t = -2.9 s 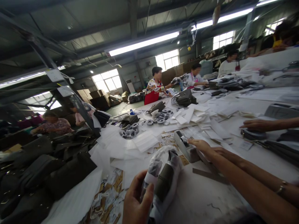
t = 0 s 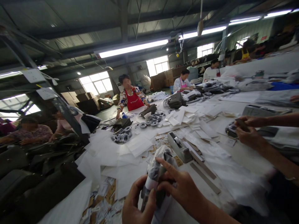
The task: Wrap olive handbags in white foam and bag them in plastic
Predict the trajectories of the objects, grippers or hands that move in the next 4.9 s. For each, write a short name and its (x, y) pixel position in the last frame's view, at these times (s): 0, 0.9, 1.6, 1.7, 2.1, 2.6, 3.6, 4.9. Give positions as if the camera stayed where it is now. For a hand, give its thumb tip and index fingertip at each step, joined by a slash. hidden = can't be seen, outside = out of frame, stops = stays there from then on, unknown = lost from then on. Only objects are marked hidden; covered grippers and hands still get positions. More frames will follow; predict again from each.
olive handbag wrapped in foam: (160, 180) (159, 183) (161, 184) (160, 184) (155, 194) (158, 190) stops
brown hang tag with string: hidden hidden hidden hidden hidden (107, 208) outside hidden
small white paper band: (151, 184) (152, 188) (155, 188) (154, 188) (158, 179) stops
left hand: (154, 187)/(148, 179) (153, 190)/(150, 180) (159, 195)/(151, 184) (157, 197)/(150, 184) (129, 214)/(129, 193) (122, 204)/(120, 207) (95, 187)/(95, 184) (163, 205)/(159, 185)
right hand: (158, 185)/(155, 159) (160, 179)/(158, 155) (156, 185)/(162, 155) (155, 183)/(161, 155) (170, 182)/(169, 161) (181, 212)/(178, 204) outside (166, 191)/(166, 196)

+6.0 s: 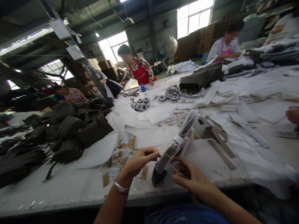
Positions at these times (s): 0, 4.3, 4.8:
olive handbag with gold clasp: (194, 83) (186, 82) (148, 115)
right hand: (172, 174)/(170, 162) (189, 42)/(186, 46) (161, 54)/(152, 60)

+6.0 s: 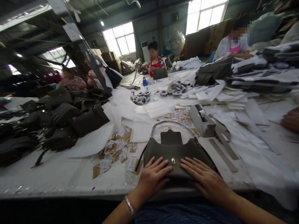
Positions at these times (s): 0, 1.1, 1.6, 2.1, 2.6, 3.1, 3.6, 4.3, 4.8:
thin white foam sheet: (157, 110) (157, 110) (156, 109) (153, 107) (171, 147) (170, 153) (172, 154) (175, 153) (175, 153)
left hand: (168, 179)/(172, 167) (176, 182)/(179, 166) unknown
right hand: (195, 178)/(181, 164) (169, 136)/(166, 136) (148, 114)/(149, 111) (167, 109)/(163, 109) (184, 163)/(189, 163) (180, 174)/(169, 156) (180, 174)/(170, 157) (180, 172)/(173, 158) (181, 172)/(173, 156)

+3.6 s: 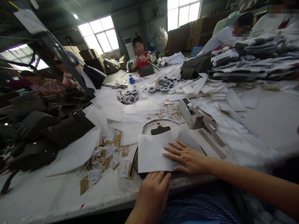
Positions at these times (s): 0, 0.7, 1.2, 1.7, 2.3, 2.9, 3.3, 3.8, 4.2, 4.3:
thin white foam sheet: (166, 151) (168, 149) (168, 150) (169, 151) (169, 150) (165, 149) (166, 150) (166, 152) (167, 158) (168, 160)
left hand: (170, 183)/(173, 174) (167, 161)/(164, 147) (167, 161)/(167, 152) (164, 167)/(166, 152) (156, 156)/(160, 153) (161, 142)/(156, 142) (160, 142)/(154, 143) (157, 140)/(155, 141) (167, 158)/(168, 146) (168, 162)/(168, 146)
right hand: (175, 171)/(164, 155) (175, 169)/(167, 156) (176, 168)/(166, 154) (180, 170)/(170, 154) (180, 155)/(172, 151) (169, 136)/(173, 139) (171, 137)/(175, 141) (170, 135)/(176, 142) (171, 138)/(177, 142) (172, 139)/(177, 142)

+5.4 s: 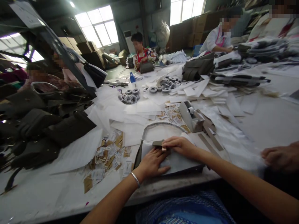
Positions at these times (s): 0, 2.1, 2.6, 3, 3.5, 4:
olive handbag with gold clasp: (169, 159) (166, 152) (166, 152) (167, 154) (168, 159) (168, 160)
thick white foam strip: hidden (196, 88) (189, 88) (181, 111) (179, 121) (164, 147)
thick white foam strip: hidden hidden (187, 94) (167, 117) (164, 119) (164, 119)
right hand: (168, 146)/(162, 147) (184, 96)/(191, 90) (197, 86)/(198, 86) (201, 109)/(198, 105) (203, 124)/(200, 120) (174, 153)/(169, 143)

